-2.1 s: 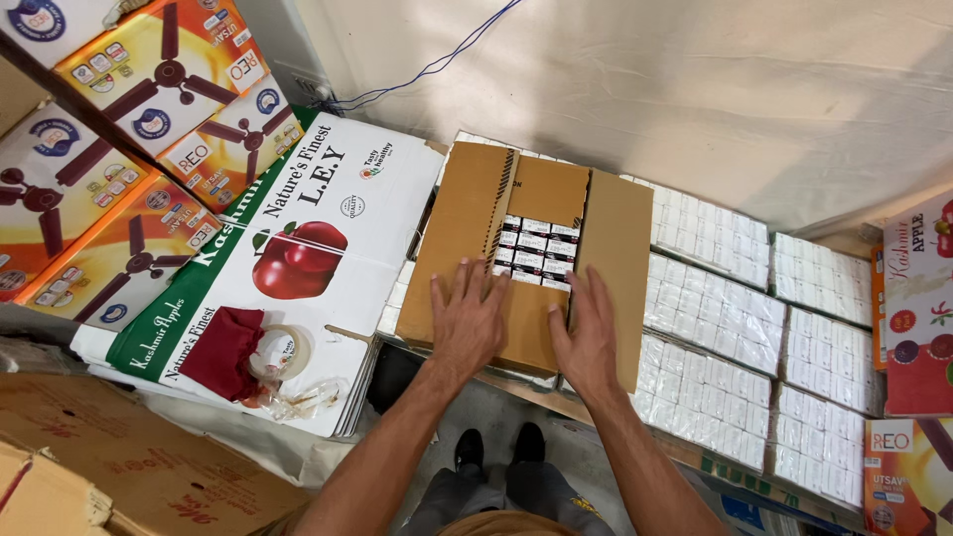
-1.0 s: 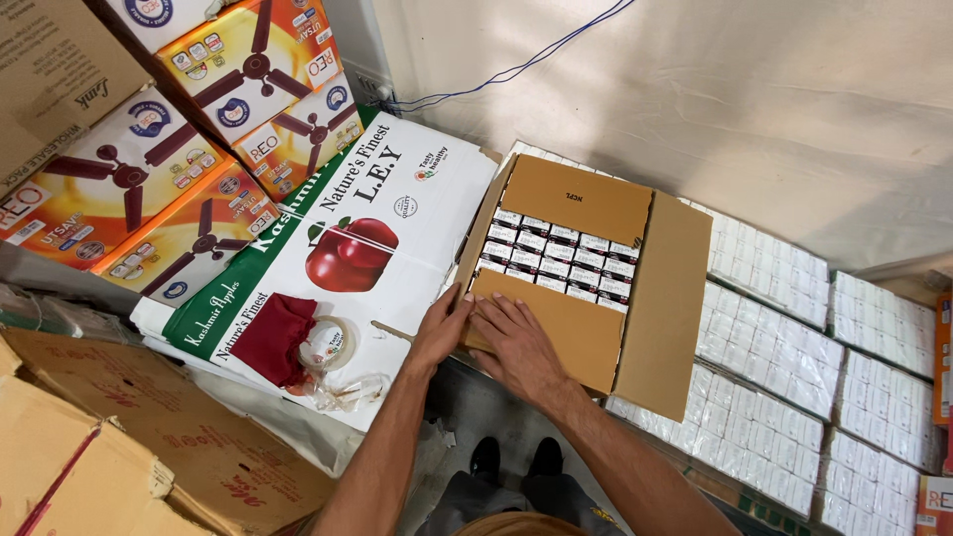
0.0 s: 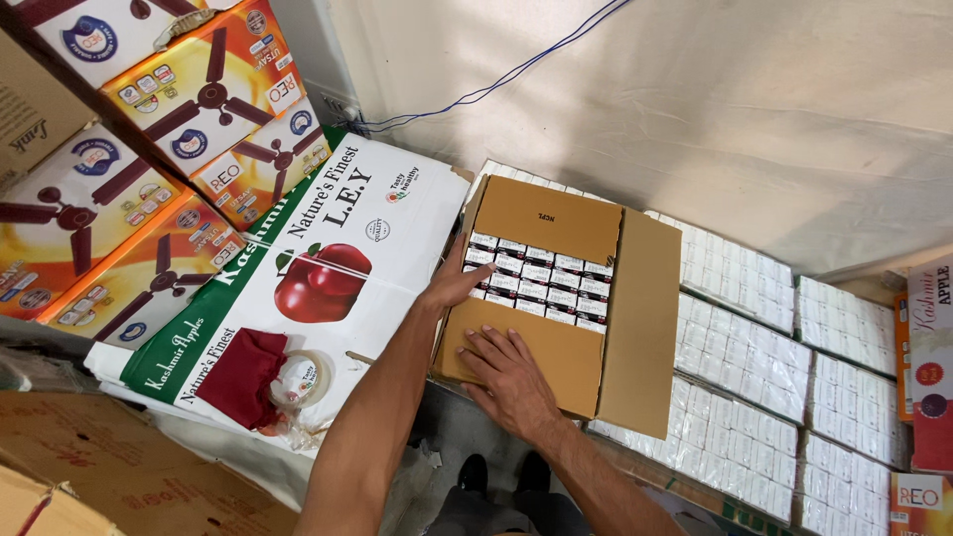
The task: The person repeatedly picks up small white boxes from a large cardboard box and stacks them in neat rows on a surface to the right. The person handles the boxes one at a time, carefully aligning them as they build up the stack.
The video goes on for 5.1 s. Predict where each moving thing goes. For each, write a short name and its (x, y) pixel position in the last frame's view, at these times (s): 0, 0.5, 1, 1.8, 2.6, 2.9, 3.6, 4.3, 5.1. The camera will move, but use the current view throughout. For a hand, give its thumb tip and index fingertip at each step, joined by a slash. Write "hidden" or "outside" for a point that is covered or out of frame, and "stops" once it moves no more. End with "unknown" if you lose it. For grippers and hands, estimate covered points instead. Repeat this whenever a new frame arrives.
left hand: (496, 265)/(462, 233) (495, 262)/(470, 223) (476, 298)/(485, 290) (457, 401)/(466, 388) (511, 345)/(502, 328) (532, 279)/(515, 259) (549, 210)/(536, 176) (547, 205)/(541, 186) (595, 225)/(596, 206)
right hand: (462, 385)/(456, 353) (462, 386)/(460, 354) (526, 337)/(521, 318) (523, 427)/(505, 373) (533, 339)/(544, 304) (546, 282)/(558, 259) (568, 208)/(580, 186) (602, 206)/(596, 191) (610, 230)/(612, 211)

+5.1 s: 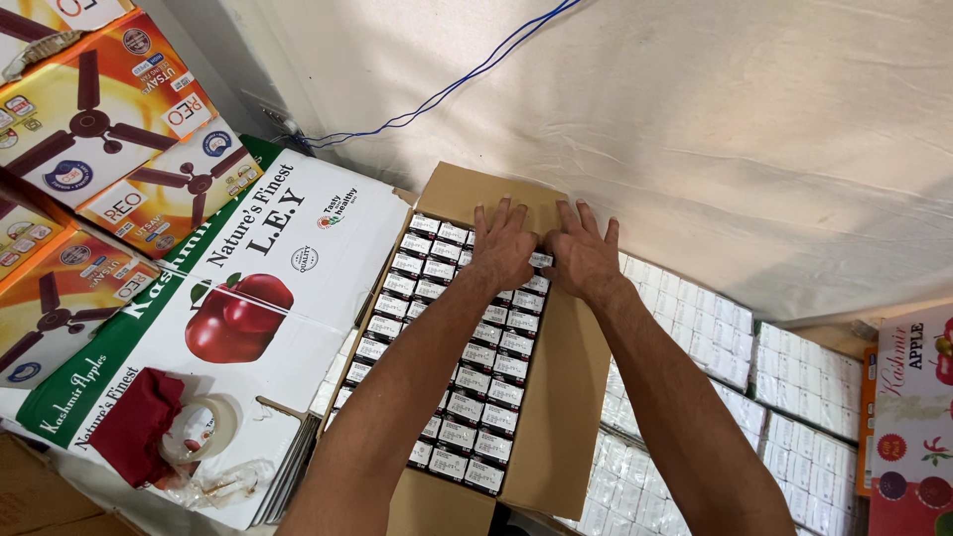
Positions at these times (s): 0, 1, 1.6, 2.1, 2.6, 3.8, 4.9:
small white and black box: (541, 261) (622, 285) (775, 389) (788, 358) (782, 345) stops
small white and black box: (536, 283) (536, 283) (536, 283) (536, 283) (536, 283) (532, 276) (559, 269)
left hand: (529, 267)/(532, 244) (616, 288)/(616, 262) (840, 365)/(797, 375) (819, 333)/(800, 349) (798, 325)/(780, 338) (530, 311)/(516, 285) (574, 280)/(567, 246)
right hand: (543, 274)/(547, 253) (626, 303)/(648, 272) (787, 401)/(797, 389) (812, 391)/(815, 365) (805, 385)/(822, 368) (547, 290)/(538, 272) (589, 258)/(575, 248)

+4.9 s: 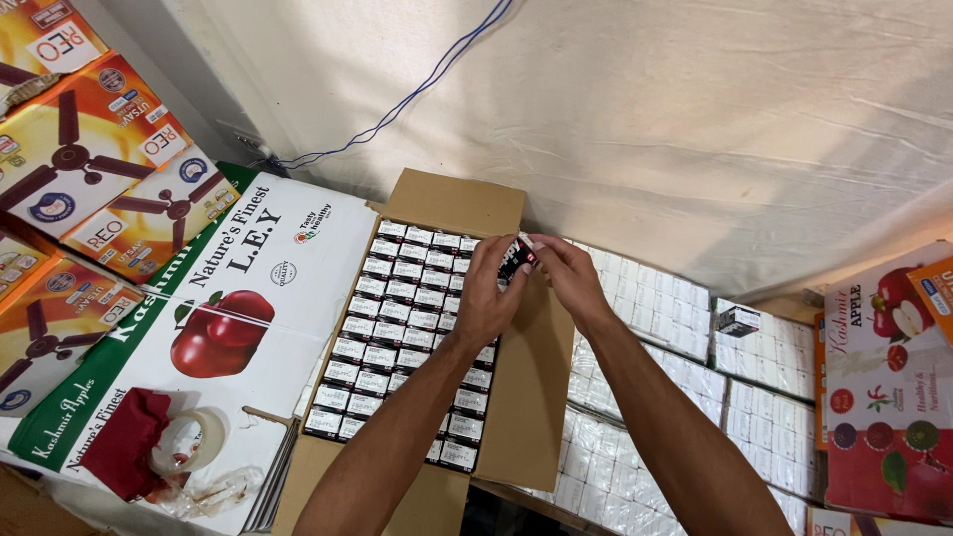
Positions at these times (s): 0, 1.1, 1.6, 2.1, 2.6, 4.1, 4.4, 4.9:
small white and black box: (515, 259) (738, 353) (747, 335) (737, 332) stops
small white and black box: (494, 291) (494, 291) (494, 291) (494, 291) (494, 291) (492, 273) (507, 265) (629, 352)
left hand: (526, 265)/(517, 235) (762, 315)/(741, 337) (754, 307)/(739, 325) (724, 355)/(722, 350) (602, 318)/(604, 312) (479, 302)/(474, 275) (497, 273)/(492, 253) (629, 360)/(620, 336)
right hand: (539, 244)/(527, 238) (753, 366)/(753, 351) (760, 353)/(764, 338) (749, 379)/(752, 366) (614, 316)/(608, 300) (494, 286)/(494, 268) (511, 259)/(508, 240) (642, 356)/(648, 344)

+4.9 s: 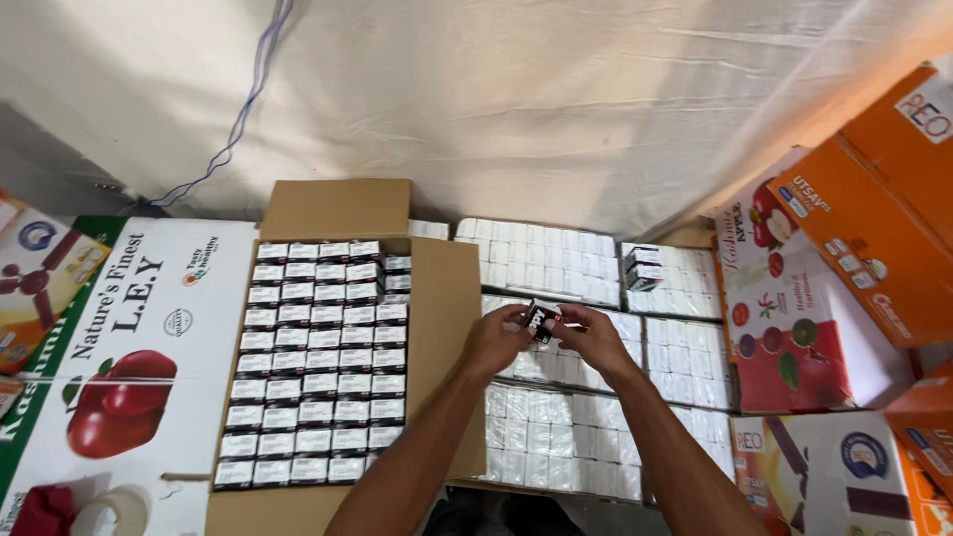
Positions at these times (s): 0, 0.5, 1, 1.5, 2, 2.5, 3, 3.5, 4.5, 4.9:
small white and black box: (541, 322) (647, 303) (645, 292) stops
small white and black box: (392, 313) (392, 313) (392, 313) (392, 313) (392, 313) (382, 305) (376, 290) (443, 287) (691, 305) (684, 253)
left hand: (538, 331)/(528, 308) (638, 287)/(634, 302) (632, 272)/(638, 287) (621, 310)/(621, 304) (458, 298)/(463, 293) (359, 337)/(362, 318) (361, 330)/(353, 295) (448, 304)/(425, 262) (699, 310)/(686, 301) (695, 240)/(681, 239)
right hand: (548, 324)/(555, 309) (651, 315)/(663, 299) (660, 301)/(662, 293) (650, 311)/(650, 301) (503, 300)/(498, 286) (387, 322)/(380, 308) (377, 303)/(370, 273) (438, 299)/(454, 260) (687, 308)/(706, 303) (680, 258)/(694, 254)

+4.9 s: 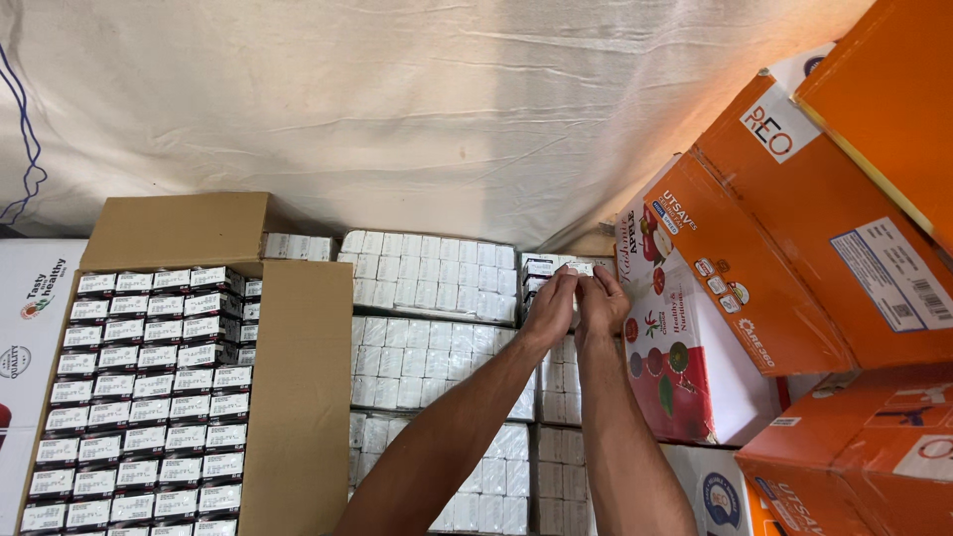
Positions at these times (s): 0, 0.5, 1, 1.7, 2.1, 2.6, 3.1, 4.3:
small white and black box: (232, 378) (232, 378) (232, 378) (232, 378) (232, 378) (221, 376) (200, 372) (398, 346)
left hand: (577, 263)/(574, 258) (528, 256)/(529, 267) (513, 279)/(516, 264) (265, 374)/(273, 352) (167, 413)/(185, 391) (181, 414)/(184, 388) (184, 418)/(170, 380) (383, 338)/(413, 330)
right hand: (579, 276)/(596, 270) (569, 273)/(583, 269) (599, 276)/(616, 272) (351, 346)/(349, 324) (212, 394)/(211, 374) (201, 400)/(218, 372) (202, 379)/(214, 359) (419, 351)/(423, 325)

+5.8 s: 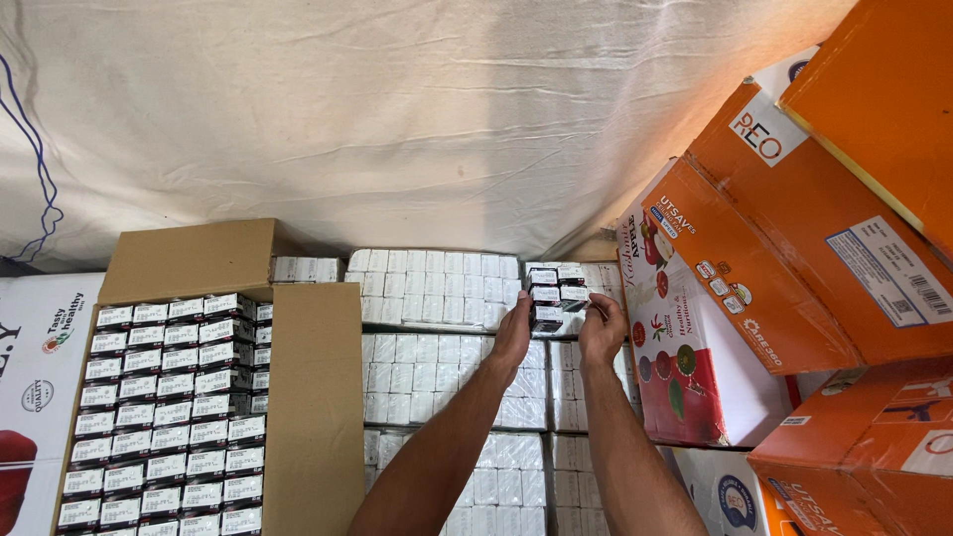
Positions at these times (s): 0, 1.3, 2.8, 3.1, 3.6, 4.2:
small white and black box: (247, 427) (247, 427) (216, 407) (295, 384) (450, 375) (586, 345)
left hand: (524, 289)/(530, 297) (192, 418)/(209, 402) (198, 453)/(161, 405) (255, 414)/(252, 389) (419, 381)/(433, 371) (531, 339)/(529, 332)
right hand: (593, 313)/(592, 295) (273, 420)/(268, 396) (181, 437)/(202, 380) (291, 397)/(291, 371) (446, 403)/(455, 368) (594, 364)/(609, 341)

